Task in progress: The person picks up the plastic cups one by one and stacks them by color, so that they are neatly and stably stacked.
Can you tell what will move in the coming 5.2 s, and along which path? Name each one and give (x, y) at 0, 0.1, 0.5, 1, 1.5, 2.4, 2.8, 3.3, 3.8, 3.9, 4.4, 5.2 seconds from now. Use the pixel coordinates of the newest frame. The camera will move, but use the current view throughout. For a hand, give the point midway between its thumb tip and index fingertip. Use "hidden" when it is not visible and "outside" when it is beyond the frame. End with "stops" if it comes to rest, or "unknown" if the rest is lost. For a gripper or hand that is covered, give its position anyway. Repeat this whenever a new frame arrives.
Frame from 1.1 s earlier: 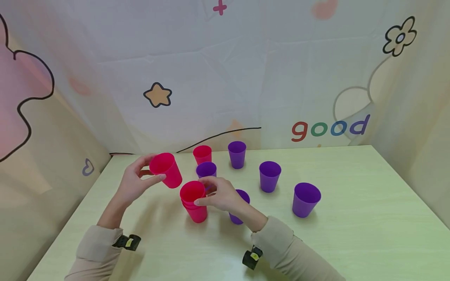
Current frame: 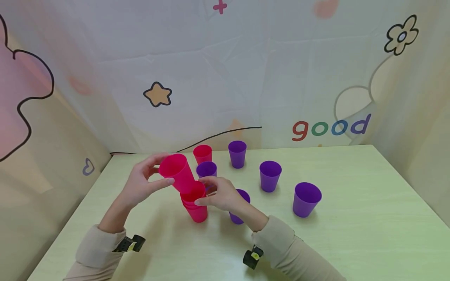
red plastic cup: (178, 173) (179, 173) (184, 178) (189, 184) (193, 189) (192, 193) stops
left hand: (179, 165) (181, 166) (186, 172) (191, 179) (193, 183) (190, 182) (182, 169) (190, 157) (200, 150) (202, 150) (206, 151) (206, 152)

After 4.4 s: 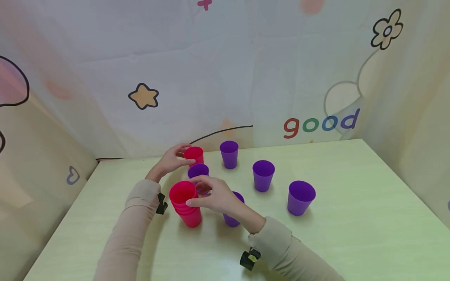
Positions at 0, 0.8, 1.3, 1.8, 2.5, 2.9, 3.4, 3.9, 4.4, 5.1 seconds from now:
red plastic cup: (195, 157) (193, 157) (186, 161) (177, 162) (167, 162) (168, 162) (165, 161) (165, 165) (169, 171) (175, 180)
left hand: (197, 153) (197, 153) (190, 153) (181, 153) (171, 153) (170, 153) (168, 153) (167, 156) (171, 160) (178, 170)

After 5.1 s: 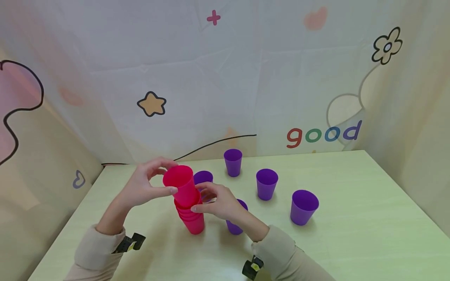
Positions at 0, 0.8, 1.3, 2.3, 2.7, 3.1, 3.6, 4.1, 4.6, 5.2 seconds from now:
red plastic cup: (181, 185) (186, 194) (187, 195) stops
left hand: (184, 175) (188, 184) unknown
right hand: (198, 194) (197, 194) (197, 194) (199, 192) (211, 194) (226, 194) (246, 193) (274, 190) (298, 188) (304, 194)

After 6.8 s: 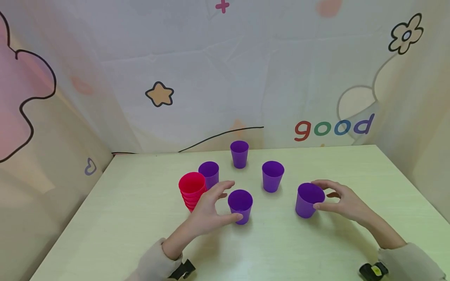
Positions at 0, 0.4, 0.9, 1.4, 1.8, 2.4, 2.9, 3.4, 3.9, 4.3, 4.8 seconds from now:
purple plastic cup: (240, 207) (240, 207) (240, 207) (244, 207) (253, 200) (269, 187) (282, 178) (294, 172) (305, 175) (307, 179) (309, 189)
left hand: (240, 194) (243, 195) (243, 195) (247, 195) (254, 190) (269, 177) (281, 169) (293, 163) (303, 164) (305, 169) (307, 178)

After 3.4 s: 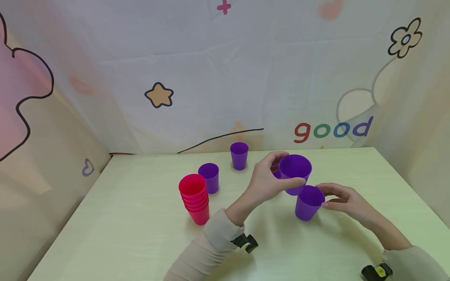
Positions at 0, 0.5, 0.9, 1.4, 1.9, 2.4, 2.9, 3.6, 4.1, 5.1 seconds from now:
purple plastic cup: (295, 175) (306, 177) (308, 182) (310, 191) (311, 195) (311, 198) stops
left hand: (294, 165) (303, 167) (305, 171) (307, 180) (309, 185) (307, 188) (308, 189) (290, 186) (277, 181) (268, 169)

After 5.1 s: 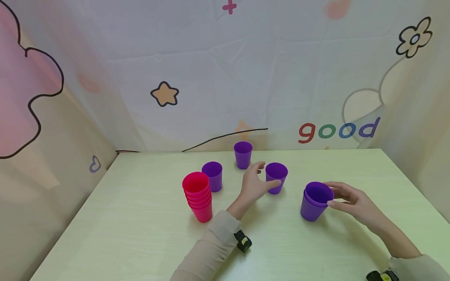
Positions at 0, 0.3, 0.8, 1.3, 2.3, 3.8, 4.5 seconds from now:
purple plastic cup: (276, 178) (276, 178) (276, 178) (277, 178) (288, 171) (323, 177) (326, 181)
left hand: (272, 169) (273, 168) (275, 169) (275, 169) (287, 163) (318, 169) (321, 170)

